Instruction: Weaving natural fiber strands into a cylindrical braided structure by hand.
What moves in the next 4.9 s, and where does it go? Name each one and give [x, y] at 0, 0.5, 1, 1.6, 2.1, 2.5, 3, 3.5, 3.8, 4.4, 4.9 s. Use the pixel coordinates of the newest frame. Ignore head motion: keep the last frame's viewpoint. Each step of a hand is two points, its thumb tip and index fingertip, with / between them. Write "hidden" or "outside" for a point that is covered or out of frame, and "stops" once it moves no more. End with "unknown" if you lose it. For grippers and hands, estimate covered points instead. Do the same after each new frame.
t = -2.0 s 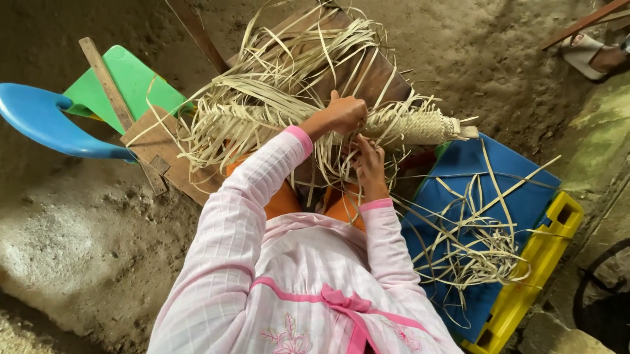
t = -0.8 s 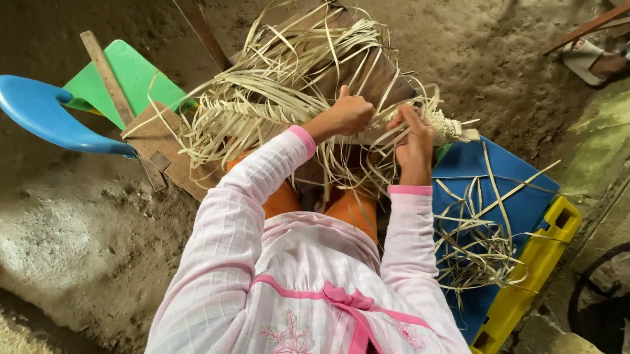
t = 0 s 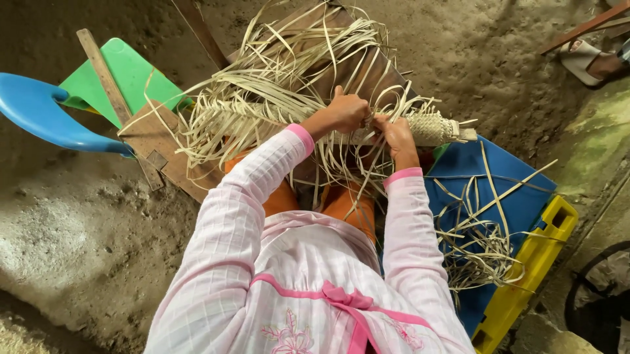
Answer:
left hand: [360, 124]/[356, 125] [360, 122]/[355, 126] [364, 127]/[359, 126] [364, 127]/[359, 126] [364, 133]/[360, 127] [363, 129]/[359, 125] [363, 128]/[360, 126] [366, 127]/[364, 123] [371, 129]/[370, 125] [394, 106]/[392, 110] [443, 144]/[427, 135]
right hand: [372, 117]/[374, 121] [380, 117]/[383, 122] [370, 133]/[374, 132] [369, 135]/[361, 138] [397, 113]/[397, 119] [377, 128]/[378, 128] [381, 118]/[381, 122] [372, 136]/[371, 138] [371, 138]/[371, 138] [384, 134]/[382, 146] [377, 137]/[371, 151]

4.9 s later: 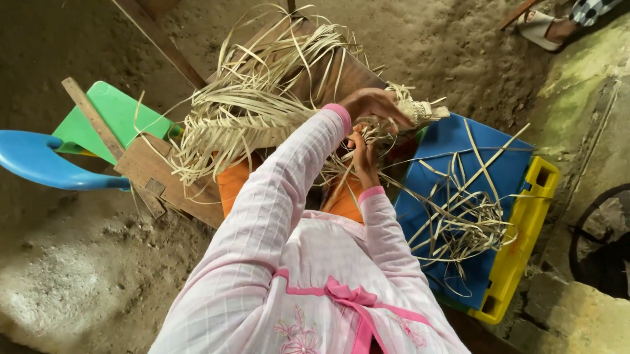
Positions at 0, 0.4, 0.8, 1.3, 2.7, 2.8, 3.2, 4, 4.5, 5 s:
long pale fiber strand: [382, 123] [381, 124] [380, 124] [379, 125] [378, 82] [381, 96] [356, 107] [369, 67] [413, 91] [436, 110]
right hand: [351, 133]/[348, 148] [350, 154]/[356, 138] [367, 152]/[370, 151] [367, 150]/[372, 156] [386, 167]/[392, 173] [387, 160]/[390, 170] [386, 161]/[384, 164] [371, 184]/[385, 164] [382, 164]/[412, 152] [409, 161]/[454, 162]

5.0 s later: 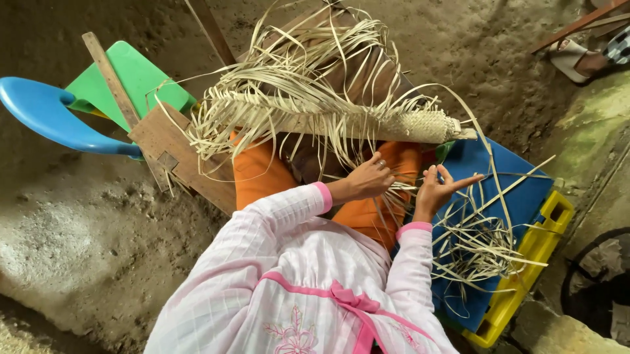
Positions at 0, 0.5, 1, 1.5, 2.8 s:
long pale fiber strand: [472, 118] [460, 114] [529, 118] [523, 79] [389, 67]
left hand: [387, 175]/[384, 178] [389, 179]/[387, 180] [366, 199]/[364, 196] [381, 209]/[402, 195] [399, 48]/[403, 22]
right hand: [432, 167]/[480, 175] [428, 170]/[472, 174] [527, 135]/[593, 138] [524, 143]/[539, 74] [372, 130]/[374, 132]

